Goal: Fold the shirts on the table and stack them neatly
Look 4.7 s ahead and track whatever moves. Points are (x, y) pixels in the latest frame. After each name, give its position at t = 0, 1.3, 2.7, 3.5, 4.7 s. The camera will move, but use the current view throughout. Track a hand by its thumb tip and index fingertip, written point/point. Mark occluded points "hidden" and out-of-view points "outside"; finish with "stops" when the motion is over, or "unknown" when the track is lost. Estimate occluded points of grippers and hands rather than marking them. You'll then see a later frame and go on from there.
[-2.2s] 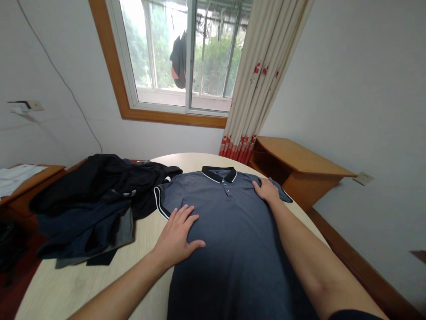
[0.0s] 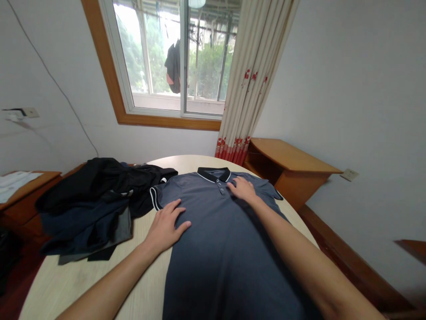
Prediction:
left hand: (189, 222)/(186, 210) (188, 187)/(186, 186) (192, 185)/(183, 177) (195, 195)/(187, 187) (202, 205)/(197, 193)
right hand: (228, 183)/(232, 180) (219, 195)/(219, 188) (204, 209)/(199, 200) unknown

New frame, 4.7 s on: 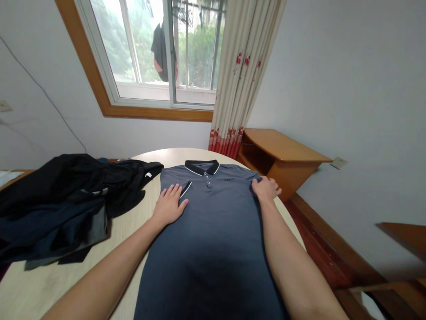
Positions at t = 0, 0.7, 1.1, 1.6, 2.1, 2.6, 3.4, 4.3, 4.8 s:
blue-gray polo shirt: (210, 229) (209, 229) (210, 228) (210, 229) (210, 229) (210, 228) (210, 227) (209, 220) (211, 220)
right hand: (253, 177)/(257, 175) (253, 183)/(260, 183) (256, 176)/(255, 174) (259, 174)/(259, 171) (234, 179)/(236, 178) (240, 177)/(236, 176) (231, 181)/(234, 175) (224, 172)/(230, 166) (224, 172)/(225, 166)

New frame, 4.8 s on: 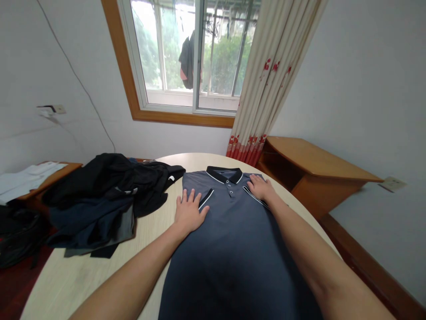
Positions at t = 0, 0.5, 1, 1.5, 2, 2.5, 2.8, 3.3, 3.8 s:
blue-gray polo shirt: (232, 234) (230, 232) (224, 233) (219, 224) (218, 225) (224, 239) (223, 237) (228, 239) (242, 242)
left hand: (208, 206)/(200, 193) (208, 205)/(201, 192) (204, 196)/(198, 184) (203, 182)/(198, 173) (198, 185)/(197, 178) (190, 223)/(186, 210) (175, 231)/(174, 217) (194, 264)/(194, 253) (203, 224)/(197, 229)
right hand: (248, 182)/(249, 176) (245, 178)/(250, 173) (240, 184)/(247, 180) (235, 172)/(242, 169) (237, 178)/(240, 175) (239, 203)/(241, 195) (240, 204)/(241, 196) (242, 208)/(240, 201) (214, 259)/(195, 247)

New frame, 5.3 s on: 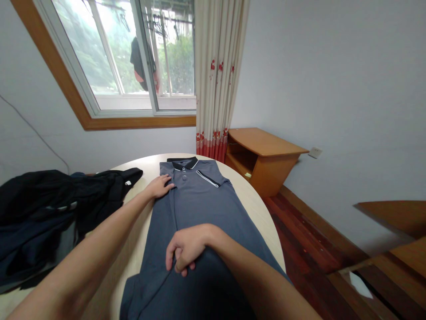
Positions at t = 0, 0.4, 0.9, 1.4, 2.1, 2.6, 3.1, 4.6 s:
blue-gray polo shirt: (196, 220) (197, 221) (195, 224) (191, 208) (188, 206) (191, 204) (191, 203) (186, 211)
left hand: (174, 185)/(173, 179) (171, 199)/(171, 188) (163, 234)/(166, 216) (164, 234)/(167, 215) (163, 234)/(167, 214) (162, 232)/(166, 215) (162, 230)/(164, 213) (151, 226)/(156, 228)
right hand: (177, 273)/(171, 274) (167, 272)/(164, 266) (173, 215)/(173, 217) (163, 167)/(166, 165) (165, 164)/(168, 161) (155, 182)/(167, 174) (154, 176)/(165, 169) (158, 252)/(152, 231)

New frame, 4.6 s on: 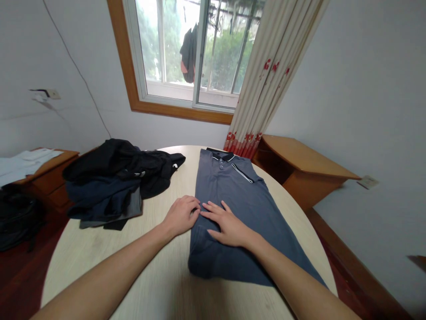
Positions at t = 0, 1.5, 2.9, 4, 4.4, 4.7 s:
left hand: (198, 209)/(201, 212) (193, 279)/(198, 281) (195, 216)/(196, 201) (199, 219)/(200, 205) stops
right hand: (205, 233)/(198, 213) (216, 224)/(215, 199) (227, 206)/(228, 193) (216, 222)/(214, 225) (215, 223)/(210, 208) (216, 223)/(212, 221)

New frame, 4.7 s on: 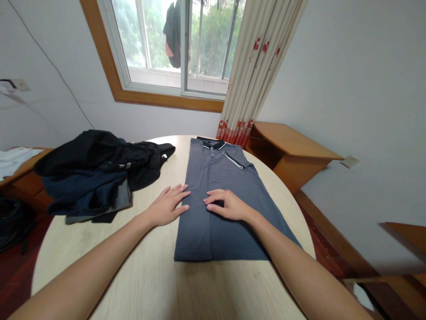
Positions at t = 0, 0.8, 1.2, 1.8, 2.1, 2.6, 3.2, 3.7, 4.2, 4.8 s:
left hand: (189, 207)/(191, 194) (189, 206)/(191, 194) (189, 207)/(191, 194) (189, 207)/(189, 198) (189, 207)/(186, 202) (189, 207)/(183, 205) stops
right hand: (206, 208)/(202, 207) (206, 208)/(201, 199) (206, 204)/(205, 207) (206, 204)/(206, 207) (206, 204)/(206, 207) (210, 197)/(207, 194) (226, 186)/(228, 178) (218, 190)/(218, 178) (230, 184)/(231, 176) (237, 181)/(240, 176)

